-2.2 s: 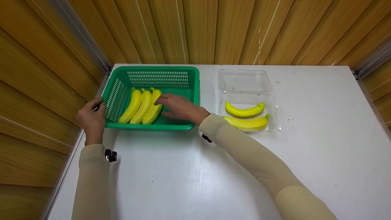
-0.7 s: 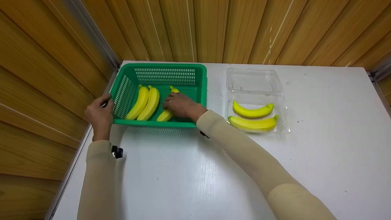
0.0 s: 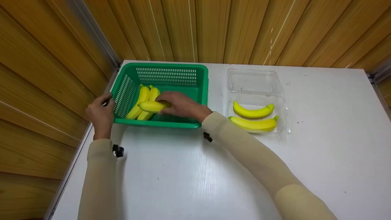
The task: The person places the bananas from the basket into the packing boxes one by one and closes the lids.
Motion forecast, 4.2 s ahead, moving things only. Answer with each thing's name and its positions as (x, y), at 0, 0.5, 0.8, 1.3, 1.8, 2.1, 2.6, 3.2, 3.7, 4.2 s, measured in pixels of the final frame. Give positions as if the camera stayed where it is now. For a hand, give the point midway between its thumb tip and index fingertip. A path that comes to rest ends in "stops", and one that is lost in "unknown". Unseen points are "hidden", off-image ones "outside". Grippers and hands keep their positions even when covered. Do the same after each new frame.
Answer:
yellow banana: (160, 107) (160, 104) (171, 104) (196, 104) (221, 102) (234, 101) (248, 100) (254, 103) (256, 105) (254, 106)
right hand: (160, 109) (161, 107) (170, 108) (195, 108) (217, 106) (229, 104) (243, 104) (248, 106) (249, 108) (247, 109)

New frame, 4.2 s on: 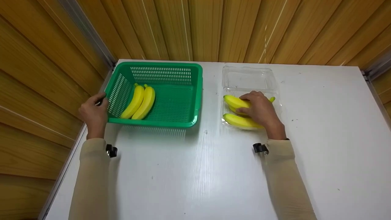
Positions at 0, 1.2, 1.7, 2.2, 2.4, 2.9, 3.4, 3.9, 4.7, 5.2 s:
right hand: (241, 107) (242, 103) (248, 97) (244, 92) (241, 92) (192, 98) (168, 105) (155, 110) stops

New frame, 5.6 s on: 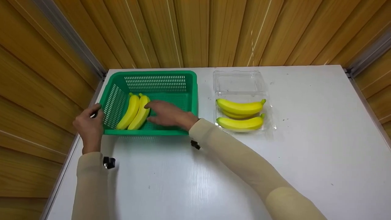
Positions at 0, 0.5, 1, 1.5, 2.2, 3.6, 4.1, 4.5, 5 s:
yellow banana: (142, 113) (142, 113) (143, 112) (159, 113) (149, 110) (205, 111) (223, 111) (233, 111) (240, 114)
right hand: (149, 115) (143, 118) (145, 122) (156, 116) (150, 112) (200, 113) (220, 115) (233, 115) (240, 117)

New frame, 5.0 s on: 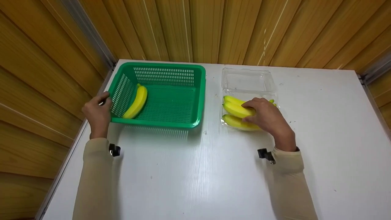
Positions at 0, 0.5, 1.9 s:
right hand: (246, 116) (244, 116) (249, 105)

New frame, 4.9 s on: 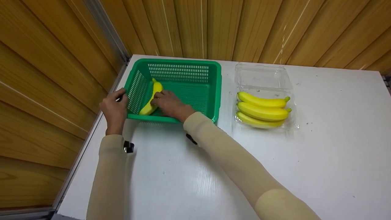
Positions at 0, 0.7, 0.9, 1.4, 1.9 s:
yellow banana: (154, 98) (153, 98) (156, 98) (159, 101) (169, 105)
right hand: (159, 109) (158, 109) (160, 107) (162, 106) (167, 107)

